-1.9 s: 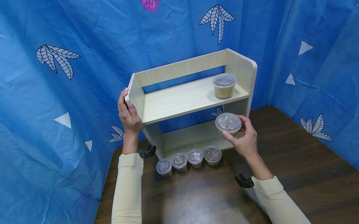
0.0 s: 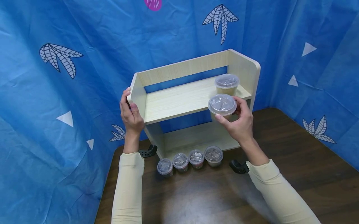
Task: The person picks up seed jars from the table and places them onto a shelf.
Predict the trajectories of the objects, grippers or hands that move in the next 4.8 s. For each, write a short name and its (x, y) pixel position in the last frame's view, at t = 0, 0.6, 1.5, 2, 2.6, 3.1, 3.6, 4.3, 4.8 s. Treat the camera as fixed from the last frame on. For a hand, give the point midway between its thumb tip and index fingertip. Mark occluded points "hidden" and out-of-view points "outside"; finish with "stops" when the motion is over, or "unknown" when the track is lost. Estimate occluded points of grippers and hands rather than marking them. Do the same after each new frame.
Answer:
clear lidded jar of yellow seeds: (222, 108) (220, 101) (213, 99) (208, 98) (205, 97) (203, 96) (201, 95) (200, 93) (199, 93)
right hand: (226, 106) (223, 98) (215, 96) (212, 95) (209, 94) (208, 93) (206, 91) stops

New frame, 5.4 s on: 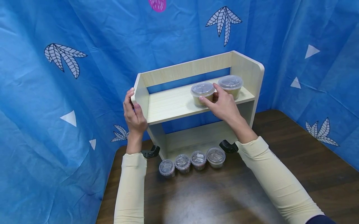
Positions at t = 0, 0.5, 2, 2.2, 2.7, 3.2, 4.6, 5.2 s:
right hand: (208, 90) (210, 91) (222, 106) (223, 108) (225, 112) (227, 116) (226, 125) (225, 128)

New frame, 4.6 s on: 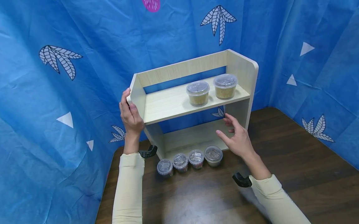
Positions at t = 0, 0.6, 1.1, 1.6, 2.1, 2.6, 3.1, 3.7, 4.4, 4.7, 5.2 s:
right hand: (222, 123) (221, 127) (222, 131) (222, 134) (222, 137) (223, 139) (224, 141) (224, 143) (222, 146) (221, 148) (219, 151)

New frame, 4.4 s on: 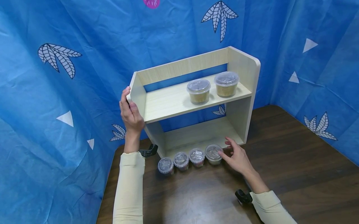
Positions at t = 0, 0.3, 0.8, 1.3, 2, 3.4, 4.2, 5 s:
right hand: (223, 145) (222, 147) (220, 149) (219, 151) (217, 153) (217, 154) (218, 154) (218, 148)

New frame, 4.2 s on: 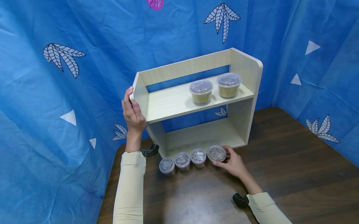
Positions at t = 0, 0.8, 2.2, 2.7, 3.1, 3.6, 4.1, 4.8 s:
clear lidded jar of tan seeds: (217, 155) (217, 149) (214, 145) (214, 143) (213, 142) (211, 140) (209, 137) (206, 132)
right hand: (219, 155) (219, 149) (217, 145) (217, 143) (215, 142) (214, 140) (211, 137) (208, 132)

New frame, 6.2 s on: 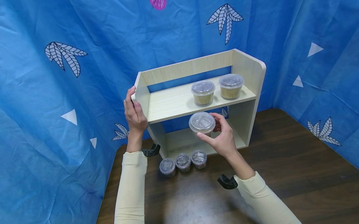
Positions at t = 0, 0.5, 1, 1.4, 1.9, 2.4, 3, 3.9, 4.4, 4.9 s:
clear lidded jar of tan seeds: (202, 125) (199, 123) (196, 119) (195, 116) (193, 114) (192, 112) (188, 110) (183, 106) (181, 105) (179, 104)
right hand: (205, 125) (201, 122) (199, 118) (198, 116) (196, 112) (194, 111) (191, 109) (186, 104) (184, 102) (182, 100)

